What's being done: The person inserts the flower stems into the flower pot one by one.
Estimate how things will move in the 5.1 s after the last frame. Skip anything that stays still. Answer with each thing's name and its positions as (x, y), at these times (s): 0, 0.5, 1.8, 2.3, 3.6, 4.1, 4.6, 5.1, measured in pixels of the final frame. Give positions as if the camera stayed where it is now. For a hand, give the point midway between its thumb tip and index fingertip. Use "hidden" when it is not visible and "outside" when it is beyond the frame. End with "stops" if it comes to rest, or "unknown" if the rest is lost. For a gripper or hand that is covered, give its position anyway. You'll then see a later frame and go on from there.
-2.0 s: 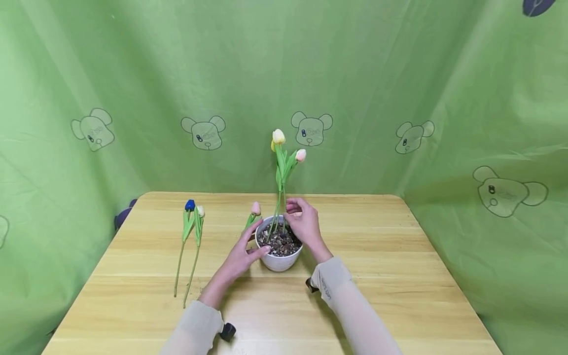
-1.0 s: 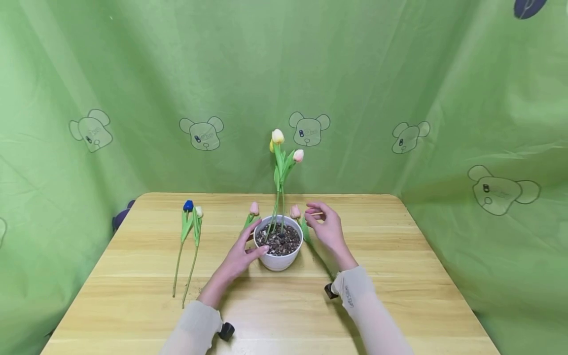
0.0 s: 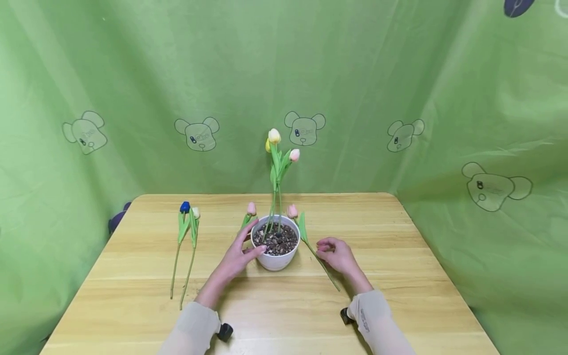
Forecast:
pink tulip: (304, 240) (306, 241) (322, 211) (336, 195) (315, 184) (312, 189) (306, 192) (300, 194)
right hand: (331, 247) (327, 253) (335, 226) (342, 211) (320, 202) (317, 205) (313, 209) (308, 213)

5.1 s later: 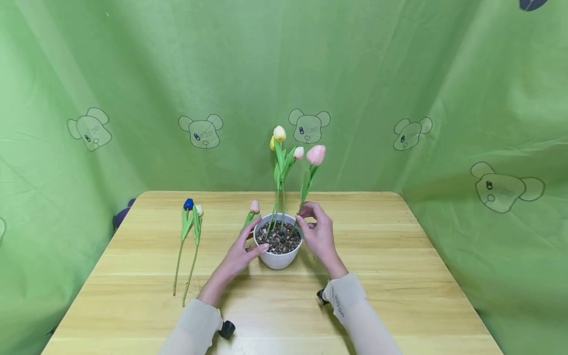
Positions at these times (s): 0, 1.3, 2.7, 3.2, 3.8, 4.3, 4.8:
right hand: (312, 212) (310, 205) (306, 209) (307, 208) (312, 207) (315, 216) (312, 226)

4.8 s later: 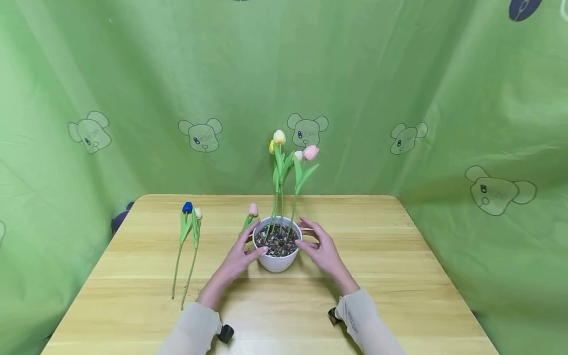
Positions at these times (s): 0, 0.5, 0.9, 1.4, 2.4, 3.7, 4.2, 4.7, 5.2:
blue tulip: (181, 244) (181, 244) (181, 244) (181, 244) (181, 244) (187, 244) (190, 244) (189, 232) (194, 217)
left hand: (277, 233) (277, 233) (277, 233) (274, 232) (190, 240) (200, 255) (202, 255) (205, 249) (214, 240)

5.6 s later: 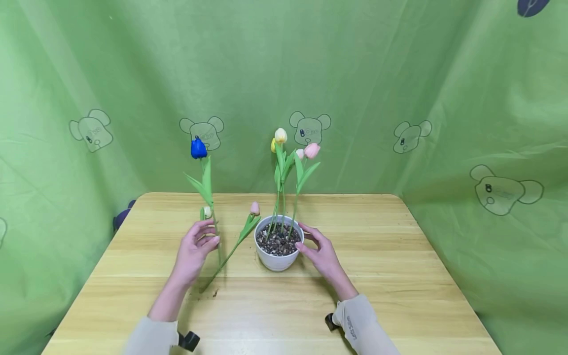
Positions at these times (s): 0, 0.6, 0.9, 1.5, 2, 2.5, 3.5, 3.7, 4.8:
blue tulip: (211, 205) (243, 189) (254, 185) (269, 186) (273, 190) (279, 194) (281, 196) (276, 195) (281, 199)
left hand: (232, 229) (264, 212) (274, 208) (287, 208) (290, 209) (293, 215) (294, 216) (292, 213) (293, 223)

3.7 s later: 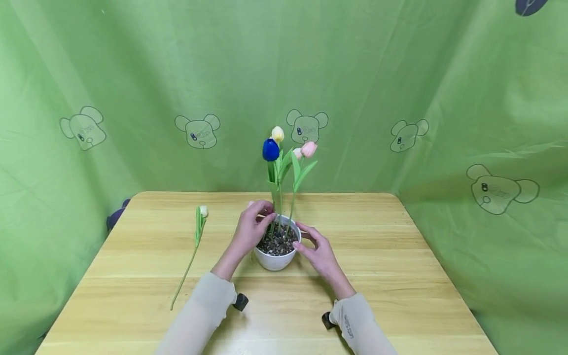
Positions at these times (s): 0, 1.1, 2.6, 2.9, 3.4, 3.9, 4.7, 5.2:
left hand: (289, 212) (290, 223) (288, 214) (288, 215) (288, 213) (287, 211) (285, 211) (260, 215)

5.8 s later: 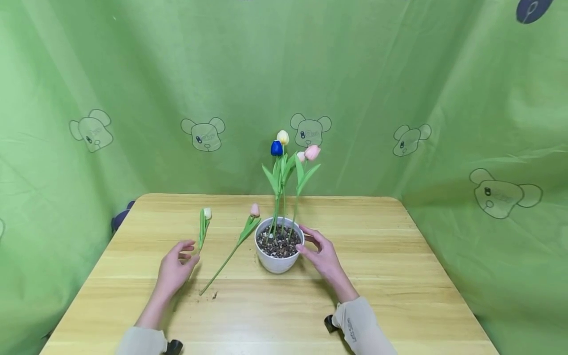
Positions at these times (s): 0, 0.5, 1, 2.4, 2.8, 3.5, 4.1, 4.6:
white tulip: (200, 248) (203, 249) (204, 250) (230, 212) (249, 196) (284, 192) (289, 196) (289, 200)
left hand: (212, 248) (213, 258) (215, 256) (246, 230) (265, 216) (297, 208) (303, 212) (307, 219)

